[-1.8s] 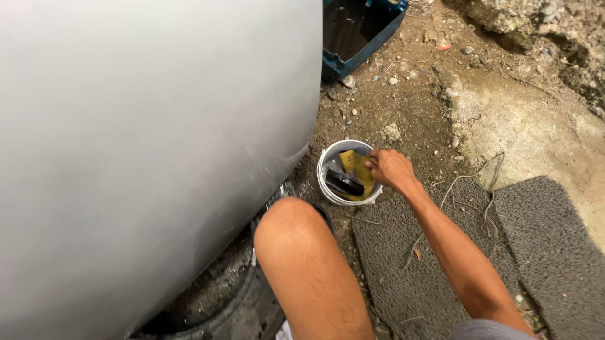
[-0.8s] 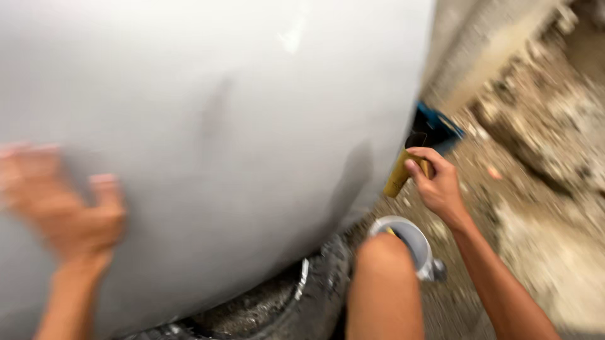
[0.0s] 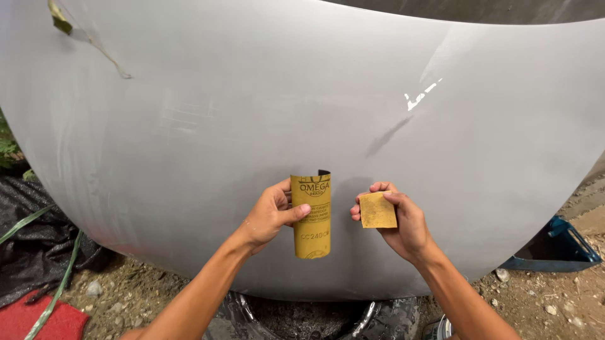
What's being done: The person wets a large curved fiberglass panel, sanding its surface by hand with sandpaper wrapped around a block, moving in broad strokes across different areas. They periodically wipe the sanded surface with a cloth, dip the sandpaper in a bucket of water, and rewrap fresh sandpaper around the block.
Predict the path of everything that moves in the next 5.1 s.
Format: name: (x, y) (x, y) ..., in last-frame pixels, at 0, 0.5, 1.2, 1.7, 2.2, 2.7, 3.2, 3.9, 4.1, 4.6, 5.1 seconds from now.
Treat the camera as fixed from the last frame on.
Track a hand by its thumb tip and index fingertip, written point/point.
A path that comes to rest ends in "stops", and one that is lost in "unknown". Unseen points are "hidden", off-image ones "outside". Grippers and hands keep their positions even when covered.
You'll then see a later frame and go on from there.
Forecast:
yellow-backed black sandpaper sheet: (311, 214) (329, 233) (322, 216) (324, 216) (324, 220) (341, 234) (338, 230) (341, 230) (342, 231) (358, 203) (359, 199)
small yellow and brown sanding block: (378, 210) (356, 202) (357, 197) (355, 192) (343, 190) (321, 207) (328, 200) (328, 201) (325, 200) (322, 210) (325, 204)
left hand: (311, 208)/(317, 188) (321, 221)/(330, 201) (311, 202)/(314, 187) (313, 203)/(314, 191) (299, 186)/(315, 196) (318, 212)/(318, 189) (324, 202)/(327, 194) (323, 203)/(331, 198) (312, 192)/(316, 184) (319, 194)/(327, 181) (331, 204)/(330, 184)
right hand: (385, 191)/(370, 188) (370, 183)/(344, 183) (364, 184)/(340, 177) (347, 193)/(340, 179) (343, 201)/(342, 184) (341, 215)/(338, 194) (337, 211)/(338, 206) (342, 206)/(347, 204) (346, 204)/(351, 203) (341, 222)/(350, 224) (332, 225)/(344, 227)

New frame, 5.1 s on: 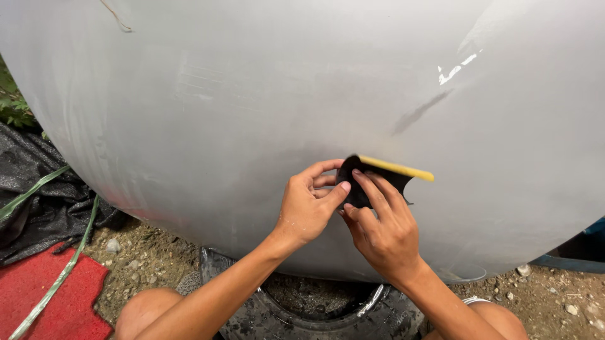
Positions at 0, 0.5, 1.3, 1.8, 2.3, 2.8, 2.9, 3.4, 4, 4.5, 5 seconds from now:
yellow-backed black sandpaper sheet: (376, 181) (376, 180) (364, 169) (360, 222) (344, 228) (337, 221) (335, 220) (346, 214) (365, 214) (345, 197) (336, 205)
small yellow and brown sanding block: (338, 184) (337, 184) (346, 190) (356, 201) (351, 204) (345, 199) (343, 198) (351, 193) (363, 194) (346, 193) (340, 183)
left hand: (346, 184)/(346, 163) (340, 174)/(344, 159) (339, 173)/(331, 152) (340, 205)/(350, 178) (333, 198)/(340, 180) (328, 191)/(331, 178) (327, 190)/(330, 177) (334, 190)/(335, 174) (360, 196)/(358, 181) (345, 194)/(343, 189) (321, 187)/(328, 182)
right hand: (345, 206)/(357, 210) (350, 206)/(362, 209) (357, 204)/(369, 196) (373, 191)/(378, 182) (369, 196)/(362, 182) (361, 198)/(358, 179) (359, 196)/(357, 177) (366, 190)/(367, 179) (376, 197)/(383, 186) (342, 220)/(359, 176) (326, 210)/(343, 178)

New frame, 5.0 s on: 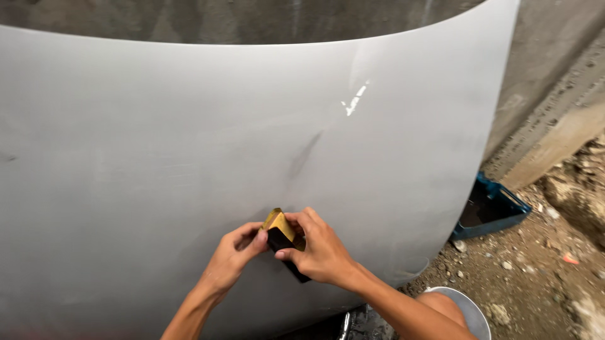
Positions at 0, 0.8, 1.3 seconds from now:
yellow-backed black sandpaper sheet: (286, 247) (272, 258) (278, 250)
small yellow and brown sanding block: (283, 226) (258, 221) (261, 220)
left hand: (267, 235)/(273, 229) (256, 245)/(255, 234) (259, 247)/(261, 227)
right hand: (278, 256)/(284, 220) (265, 261)/(262, 218) (268, 252)/(268, 216)

